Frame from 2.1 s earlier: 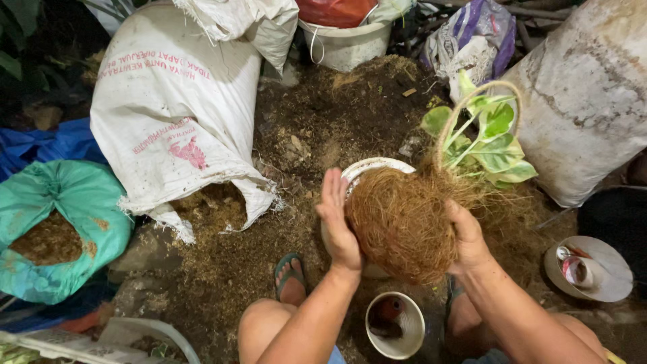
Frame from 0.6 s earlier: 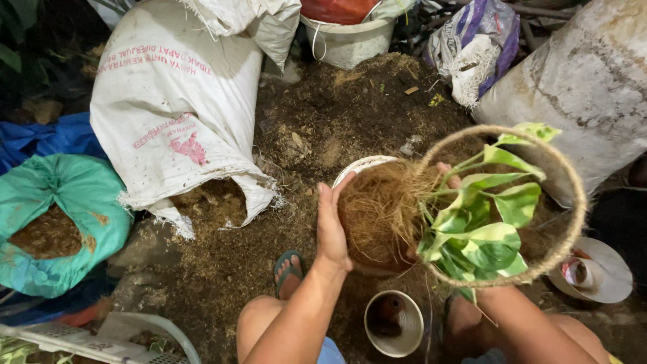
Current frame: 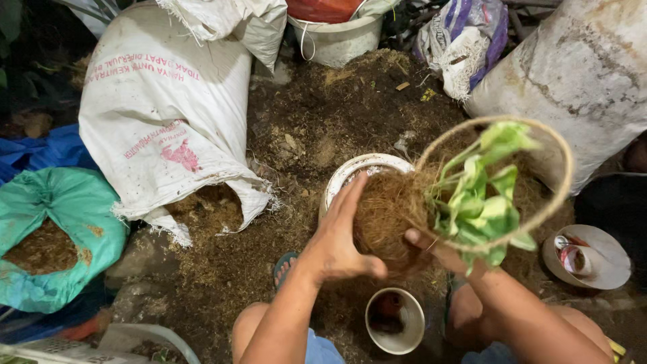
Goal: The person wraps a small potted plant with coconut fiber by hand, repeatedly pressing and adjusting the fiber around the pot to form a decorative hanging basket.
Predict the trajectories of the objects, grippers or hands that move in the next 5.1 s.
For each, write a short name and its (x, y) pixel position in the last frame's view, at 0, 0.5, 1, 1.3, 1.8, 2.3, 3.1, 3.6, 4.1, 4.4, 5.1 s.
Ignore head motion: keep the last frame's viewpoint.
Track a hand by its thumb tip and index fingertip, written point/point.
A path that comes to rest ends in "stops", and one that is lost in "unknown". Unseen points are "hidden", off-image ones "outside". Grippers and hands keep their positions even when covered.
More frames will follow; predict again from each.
variegated plant in coconut fiber ball with rope hoop: (414, 212) (421, 216) (415, 202) (414, 210) (416, 210) (390, 216) (391, 223) (386, 215) (391, 223) (388, 234) (379, 220)
left hand: (382, 274)/(359, 176) (402, 261)/(377, 182) (395, 224)/(351, 179) (331, 199)/(356, 174) (373, 216)/(372, 184) (347, 197)/(341, 195) (372, 221)/(374, 203) (345, 199)/(378, 199) (366, 231)/(365, 194) (375, 234)/(372, 206) (374, 218)/(358, 176)
right hand: (414, 216)/(413, 207) (408, 216)/(412, 211) (415, 203)/(442, 186) (422, 218)/(429, 192) (432, 214)/(428, 193) (428, 201)/(420, 180) (429, 190)/(408, 193) (468, 227)/(429, 189) (472, 239)/(428, 180) (424, 233)/(410, 200) (602, 131)/(581, 125)

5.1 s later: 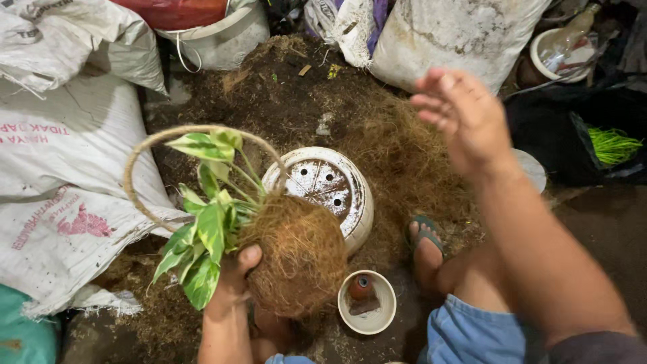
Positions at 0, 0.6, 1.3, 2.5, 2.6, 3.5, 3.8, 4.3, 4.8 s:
variegated plant in coconut fiber ball with rope hoop: (273, 243) (260, 209) (278, 188) (279, 186) (276, 192) (277, 196) stops
loose clump of brown coconut fiber: (399, 140) (399, 140) (408, 139) (384, 143) (376, 146) (405, 114) (408, 119) (391, 118) (400, 115)
left hand: (260, 249)/(236, 204) (263, 242)/(259, 229) (274, 205)/(268, 192) (267, 212)/(260, 201) (269, 212)/(261, 201) (292, 213)/(256, 204) (312, 240)/(277, 237) (383, 122)/(376, 129) (367, 116)/(366, 138)
right hand: (445, 79)/(429, 76) (395, 132)/(419, 123) (394, 166)/(393, 159) (401, 154)/(402, 149) (398, 149)/(400, 144) (421, 110)/(420, 98) (439, 112)/(430, 94) (406, 123)/(397, 119) (424, 111)/(424, 112)

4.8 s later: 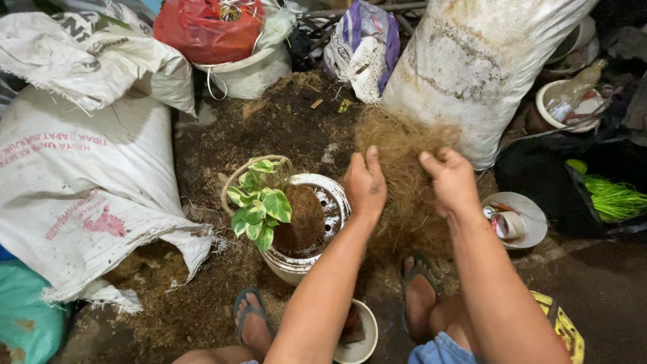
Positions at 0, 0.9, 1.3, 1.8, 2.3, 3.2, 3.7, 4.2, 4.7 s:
variegated plant in coconut fiber ball with rope hoop: (283, 212) (283, 212) (283, 212) (283, 212) (276, 221) (277, 218) (231, 246) (255, 258) (267, 265)
loose clump of brown coconut fiber: (404, 152) (433, 160) (375, 181) (326, 194) (297, 202) (296, 204) (282, 234) (304, 254) (313, 268)
left hand: (372, 149)/(371, 169) (441, 184)/(412, 162) (389, 201)/(369, 189) (318, 227)/(309, 216) (285, 237)/(276, 233) (298, 229)/(290, 217) (255, 260)/(255, 205) (272, 271)/(265, 227) (271, 284)/(270, 239)
right hand: (425, 150)/(425, 151) (445, 148)/(438, 139) (396, 178)/(406, 161) (332, 184)/(344, 168) (299, 208)/(305, 178) (303, 206)/(302, 191) (301, 234)/(300, 186) (326, 215)/(306, 206) (332, 214)/(314, 213)

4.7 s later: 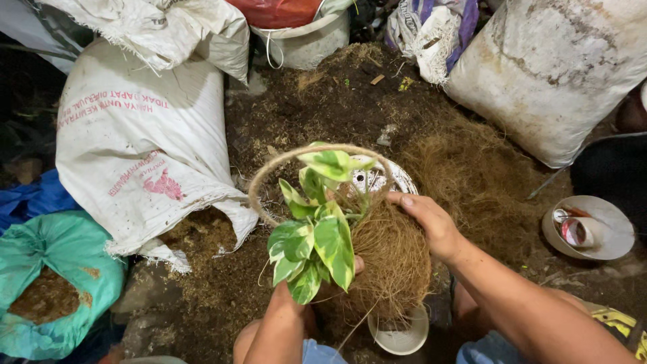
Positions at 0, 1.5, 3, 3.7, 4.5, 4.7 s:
variegated plant in coconut fiber ball with rope hoop: (364, 248) (238, 206) (317, 278) (280, 244) (298, 240) (283, 239)
left hand: (352, 267)/(344, 221) (202, 211)/(226, 191) (287, 241)/(311, 218) (240, 226)/(262, 200) (266, 225)/(283, 204) (254, 225)/(271, 204)
right hand: (408, 201)/(384, 199) (364, 250)/(360, 229) (325, 212)/(319, 207) outside (327, 306)/(328, 304) (353, 358)/(352, 353)

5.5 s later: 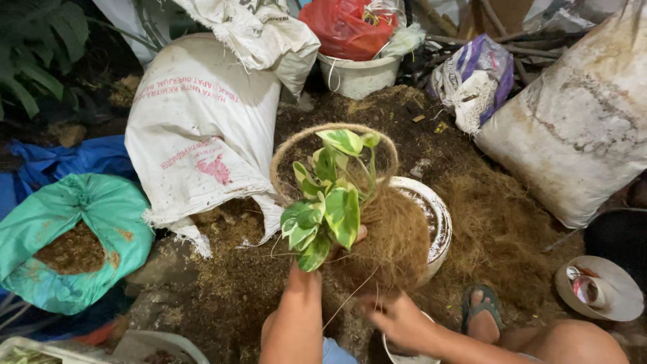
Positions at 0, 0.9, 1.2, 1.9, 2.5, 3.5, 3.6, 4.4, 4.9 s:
variegated plant in coconut fiber ball with rope hoop: (366, 224) (372, 233) (366, 229) (380, 250) (371, 236) (395, 243) (396, 244) (402, 267) (381, 229)
left hand: (333, 215)/(343, 201) (363, 233)/(366, 214) (362, 225)/(364, 203) (366, 242)/(366, 218) (361, 229)/(360, 206) (376, 226)/(369, 219) (369, 227)/(371, 225) (382, 275)/(383, 246) (371, 234)/(369, 223)
right hand: (365, 310)/(361, 308) (381, 274)/(379, 273) (400, 322)/(396, 313) (392, 210)/(388, 209) (436, 286)/(425, 270) (433, 220)/(427, 218) (440, 217)/(433, 218) (447, 197)/(441, 194) (384, 312)/(380, 307)

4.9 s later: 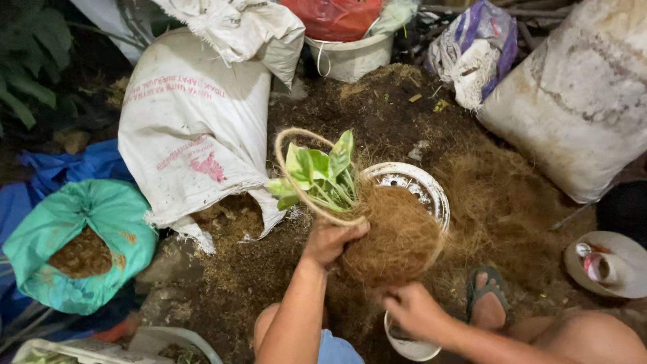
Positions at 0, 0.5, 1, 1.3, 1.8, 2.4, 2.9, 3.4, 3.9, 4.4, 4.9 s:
variegated plant in coconut fiber ball with rope hoop: (374, 220) (381, 236) (362, 208) (376, 231) (363, 220) (368, 232) (370, 241) (353, 217) (369, 233) (355, 223) (362, 220)
left hand: (364, 226)/(363, 215) (371, 247)/(376, 230) (367, 213)/(362, 201) (373, 237)/(375, 212) (353, 230)/(353, 211) (353, 243)/(354, 204) (352, 252)/(347, 208) (331, 231)/(336, 196) (339, 242)/(346, 212) (329, 230)/(337, 219) (330, 225)/(334, 223)
right hand: (383, 302)/(379, 297) (402, 170)/(399, 171) (385, 306)/(376, 297) (405, 177)/(399, 168) (378, 322)/(372, 314) (385, 244)/(382, 240) (413, 213)/(402, 206) (380, 324)/(378, 323) (379, 212)/(376, 209) (439, 299)/(419, 281) (390, 317)/(405, 325)

